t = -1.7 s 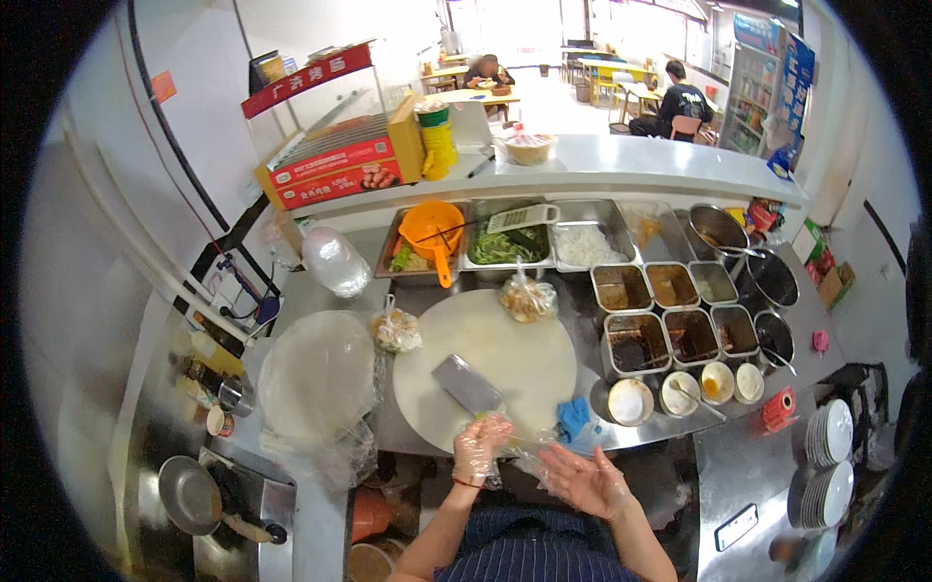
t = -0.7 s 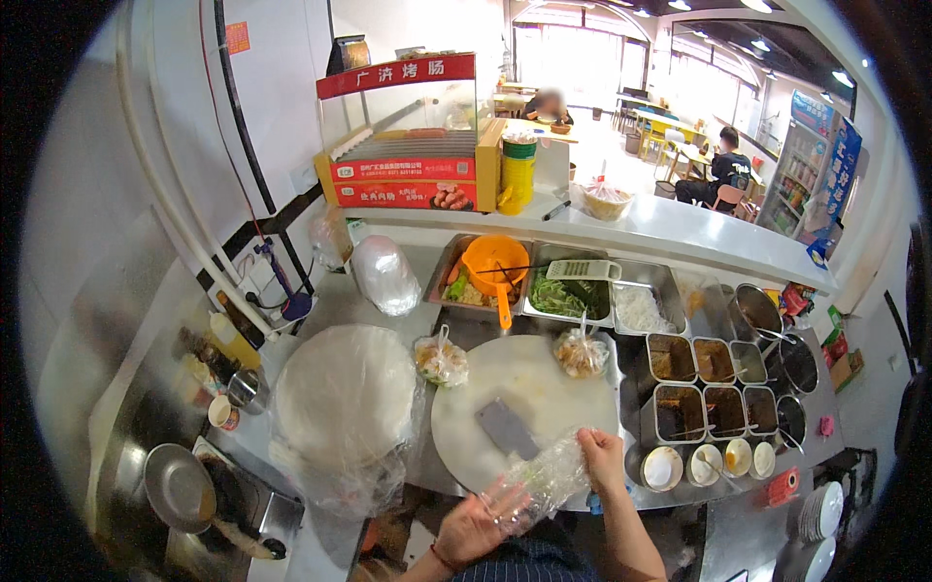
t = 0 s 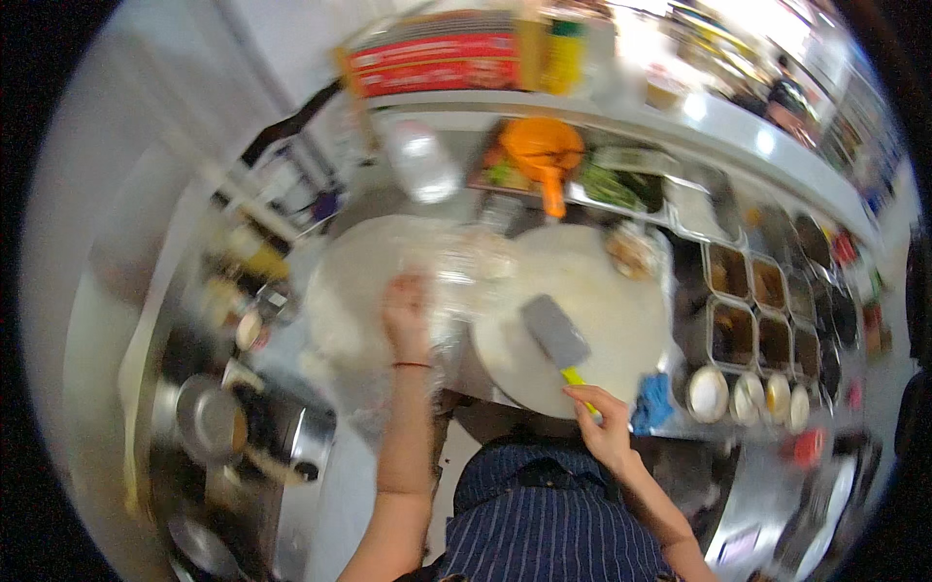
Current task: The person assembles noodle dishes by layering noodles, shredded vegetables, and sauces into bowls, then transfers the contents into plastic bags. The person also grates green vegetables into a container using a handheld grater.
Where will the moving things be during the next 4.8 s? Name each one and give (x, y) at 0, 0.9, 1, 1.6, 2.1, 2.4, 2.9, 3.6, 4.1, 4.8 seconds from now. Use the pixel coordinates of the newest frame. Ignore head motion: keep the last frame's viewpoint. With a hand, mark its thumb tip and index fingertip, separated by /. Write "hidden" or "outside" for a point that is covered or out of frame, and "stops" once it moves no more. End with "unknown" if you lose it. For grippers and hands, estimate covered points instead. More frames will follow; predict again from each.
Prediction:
clear plastic carrier bag: hidden (674, 483) (675, 485) (669, 491) (663, 495) (658, 496) (641, 457) (627, 398) (634, 383) (642, 369)
left hand: (397, 286)/(409, 277) (304, 324)/(300, 355) (305, 319)/(298, 349) (430, 278)/(416, 296) (466, 302)/(456, 314) (473, 311)/(463, 321) (626, 432)/(630, 413) (626, 367)/(612, 364) (599, 363)/(600, 367) (579, 353)/(572, 351)
right hand: (574, 405)/(567, 392) (670, 505)/(671, 498) (669, 504)/(668, 499) (669, 507)/(667, 507) (663, 506)/(659, 511) (655, 509)/(650, 516) (623, 474)/(615, 483) (654, 418)/(649, 418) (678, 369)/(667, 376) (693, 344)/(693, 327)

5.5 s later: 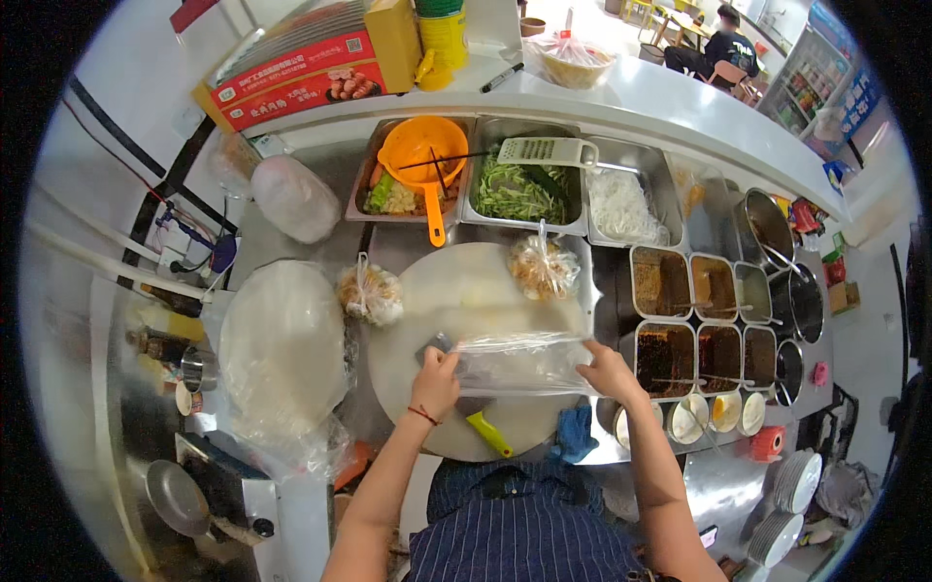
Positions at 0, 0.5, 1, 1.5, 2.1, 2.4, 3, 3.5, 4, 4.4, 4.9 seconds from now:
clear plastic carrier bag: (521, 364) (506, 338) (518, 367) (488, 344) (505, 349) (491, 345) (473, 348) (529, 334) (557, 334) (551, 329) (551, 329)
small knotted bag of noodles: (543, 268) (534, 264) (505, 285) (500, 337) (509, 329) (509, 329) (498, 342) (570, 339) (612, 337) (605, 322) (600, 320)
small knotted bag of noodles: (370, 292) (370, 292) (370, 292) (370, 292) (394, 297) (477, 356) (453, 353) (496, 330) (525, 327) (519, 321) (518, 321)
bunch of small bags of amber sauce: (693, 196) (693, 196) (693, 196) (693, 196) (693, 196) (693, 196) (693, 196) (693, 196) (693, 196) (674, 198) (706, 202)
left hand: (453, 378)/(463, 347) (451, 370)/(455, 336) (468, 374)/(456, 327) (459, 376)/(438, 332) (460, 383)/(445, 344) (448, 362)/(426, 321) (427, 371)/(416, 343) (425, 308)/(433, 271) (480, 301)/(473, 282) (489, 316)/(478, 303) (483, 316)/(475, 303)
right hand: (586, 365)/(587, 345) (545, 262)/(552, 258) (543, 276)/(546, 276) (511, 311)/(518, 299) (407, 300)/(418, 299) (479, 373)/(488, 370) (524, 311)/(535, 289) (619, 288)/(605, 283) (687, 253)/(686, 238) (672, 204)/(695, 180) (714, 191)/(705, 187)

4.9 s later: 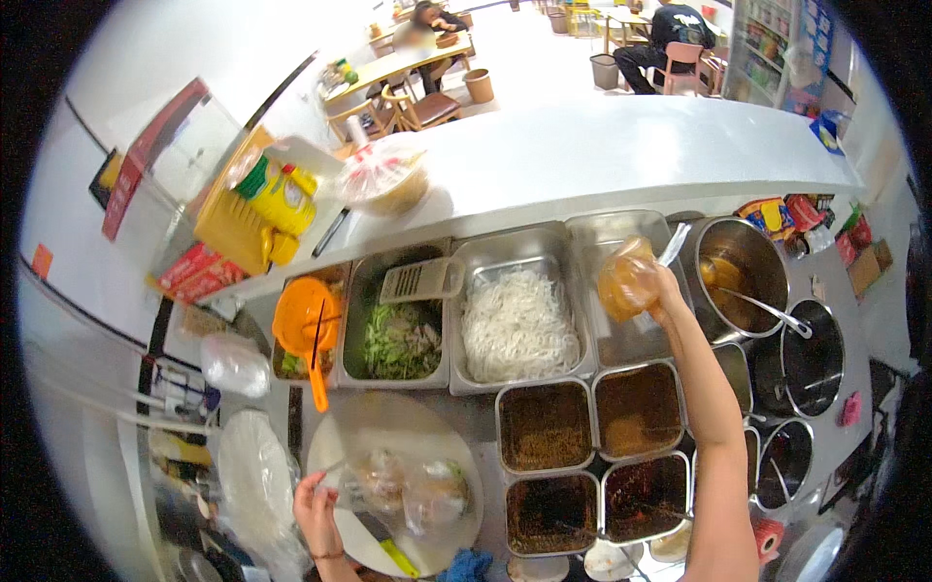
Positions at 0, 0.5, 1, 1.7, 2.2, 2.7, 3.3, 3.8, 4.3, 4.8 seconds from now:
clear plastic carrier bag: (405, 490) (311, 521) (256, 558) (296, 566) (300, 555) (227, 566) (290, 544) (314, 531) (286, 559) (340, 559)
bunch of small bags of amber sauce: (629, 279) (373, 503) (404, 475) (367, 521) (393, 504) (358, 527) (386, 495) (371, 500) (347, 526) hidden
left hand: (323, 490)/(319, 478) (312, 492)/(310, 470) (311, 519)/(313, 500) (317, 508)/(318, 495) (319, 510)/(320, 497) (354, 556)/(332, 480) (315, 490)/(309, 463) (303, 487)/(302, 467) (316, 507)/(306, 482) (384, 503)/(372, 474)
right hand: (638, 259)/(626, 256) (374, 467)/(351, 475) (414, 457)/(412, 451) (414, 512)/(423, 501) (417, 486)/(412, 487) (400, 511)/(368, 478) (406, 509)/(412, 505) (435, 480)/(443, 455) (389, 507)/(402, 505) (377, 504)/(381, 493)

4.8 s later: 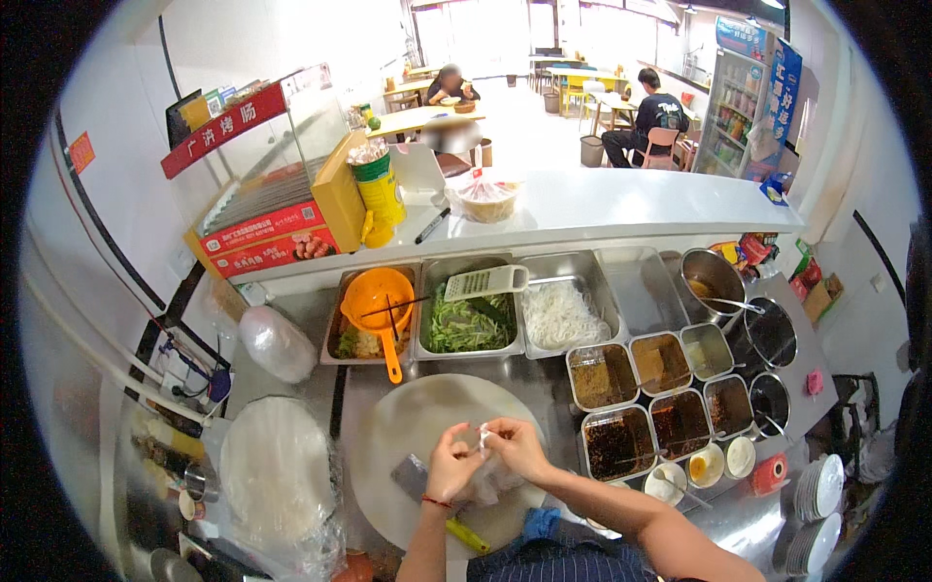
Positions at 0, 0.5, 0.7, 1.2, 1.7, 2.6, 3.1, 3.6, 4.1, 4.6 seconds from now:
clear plastic carrier bag: (488, 473) (477, 466) (482, 465) (495, 461) (484, 466) (585, 191) stops
left hand: (479, 450)/(463, 427) (430, 465)/(435, 461) (448, 487)/(461, 473) (442, 438)/(450, 442) (449, 469)/(457, 459) (420, 465)/(423, 461) (422, 497)/(421, 493) (382, 502)/(380, 497) (444, 424)/(442, 423) (455, 309)/(443, 292)
right hand: (481, 445)/(480, 437) (521, 450)/(504, 449) (497, 455)/(484, 444) (470, 473)/(474, 469) (468, 464)/(462, 451) (599, 152)/(598, 164) (518, 470)/(519, 469) (471, 543)/(486, 532) (535, 525)/(538, 524) (575, 563)/(577, 559)

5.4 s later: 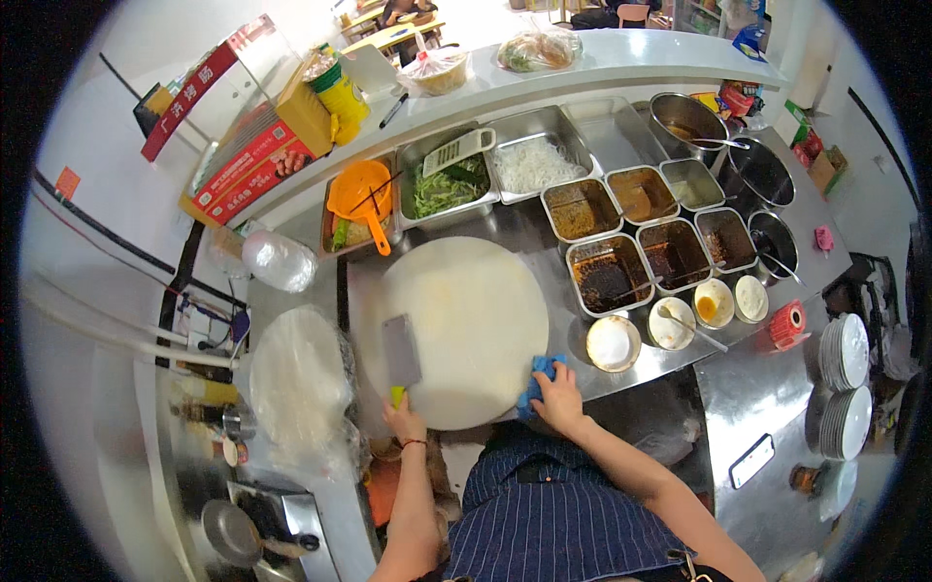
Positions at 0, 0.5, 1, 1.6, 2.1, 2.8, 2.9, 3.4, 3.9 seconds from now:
blue cleaning cloth: (540, 381) (472, 366) (568, 378) (557, 377) stops
steel pan of shredded cucumber: (446, 179) (446, 179) (450, 188) (467, 328) stops
white handheld grater: (457, 151) (457, 151) (457, 151) (488, 328) (464, 379) (463, 322) (466, 323) (458, 338) (489, 346)
dark green cucumber: (460, 173) (460, 173) (460, 173) (462, 250) (465, 315) (478, 331) (480, 331) (466, 328) (492, 329)
left hand: (413, 405)/(409, 392) (432, 313)/(432, 301) (447, 235)/(446, 228) (479, 411)/(468, 402) (431, 361)/(453, 352) (471, 345)/(452, 333) (469, 340)/(453, 332) (426, 320)/(457, 320) (455, 328)/(476, 338)
right hand: (539, 397)/(540, 375) (485, 390)/(479, 372) (578, 395)/(577, 377) (491, 332)/(460, 291) (466, 346)/(476, 343) (467, 356)/(484, 339) (463, 351)/(484, 336) (465, 345)/(477, 327) (491, 367)/(498, 344)

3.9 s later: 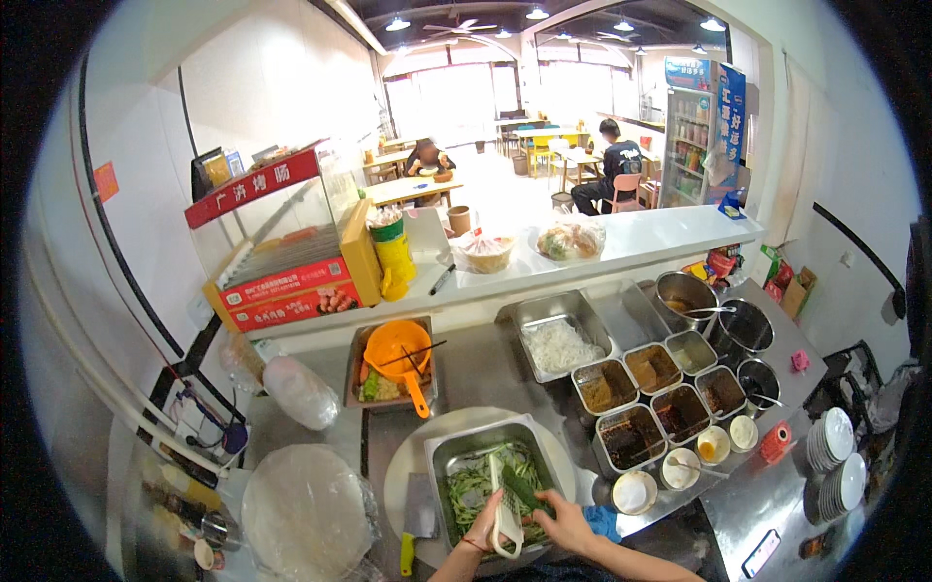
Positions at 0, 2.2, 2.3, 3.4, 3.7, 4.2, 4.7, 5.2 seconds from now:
white handheld grater: (502, 506) (516, 500) (530, 512) (479, 509) (479, 510) (528, 517) (491, 509) (529, 515)
dark green cucumber: (523, 490) (532, 483) (541, 480) (503, 525) (503, 523) (532, 474) (510, 513) (536, 484)
left hand: (491, 490)/(504, 498) (512, 505)/(504, 492) (535, 513)/(523, 497) (482, 496)/(495, 503) (484, 500)/(492, 503) (528, 517)/(529, 517) (493, 506)/(496, 505) (529, 510)/(525, 499)
right hand: (539, 520)/(542, 502) (542, 510)/(548, 494) (546, 497)/(554, 484) (513, 531)/(518, 514) (514, 527)/(520, 516) (529, 474)/(540, 471) (511, 518)/(511, 511) (536, 482)/(533, 479)

